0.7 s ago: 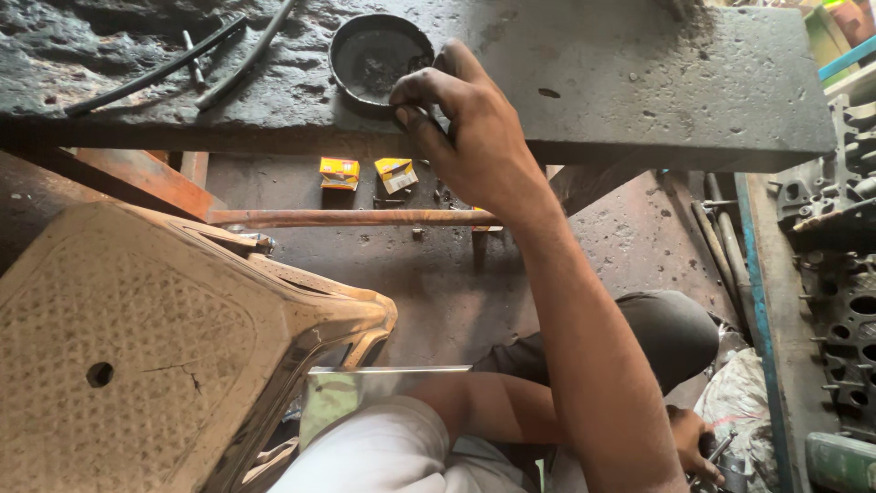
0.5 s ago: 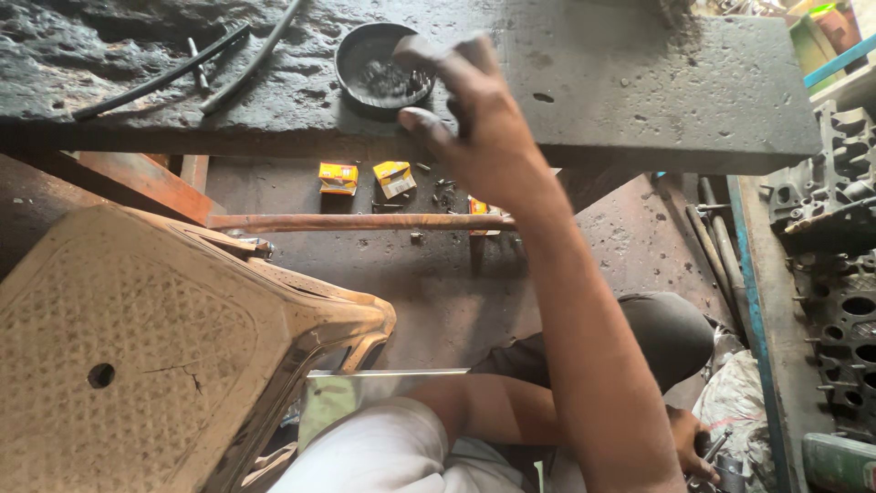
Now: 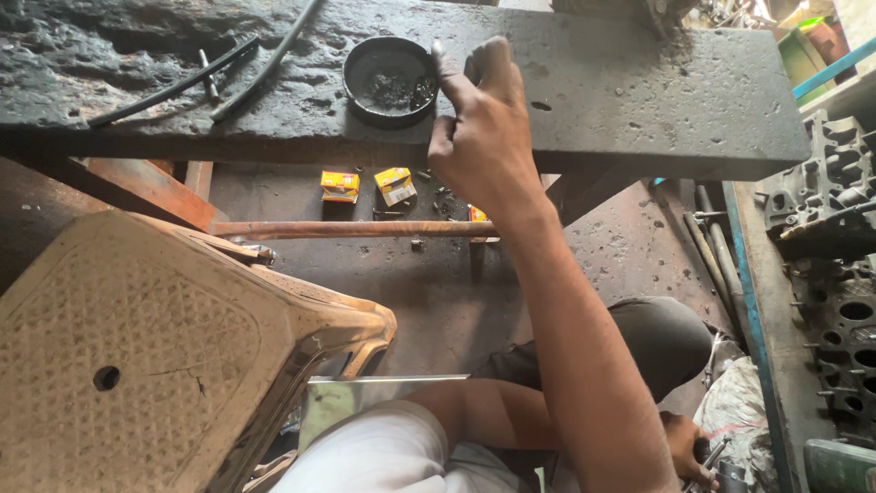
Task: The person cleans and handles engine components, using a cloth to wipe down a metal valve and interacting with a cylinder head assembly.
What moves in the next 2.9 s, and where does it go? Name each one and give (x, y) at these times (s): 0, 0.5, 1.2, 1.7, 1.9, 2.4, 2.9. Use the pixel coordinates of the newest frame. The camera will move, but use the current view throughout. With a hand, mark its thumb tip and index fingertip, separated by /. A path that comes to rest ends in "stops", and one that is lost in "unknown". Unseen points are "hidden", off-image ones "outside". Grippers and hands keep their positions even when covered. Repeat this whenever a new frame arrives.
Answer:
metal engine valve: (713, 455) outside outside outside outside outside outside
left hand: (689, 475)/(681, 457) (683, 465)/(677, 452) outside outside outside outside outside
right hand: (448, 122)/(440, 52) (452, 138)/(449, 37) outside outside outside outside outside

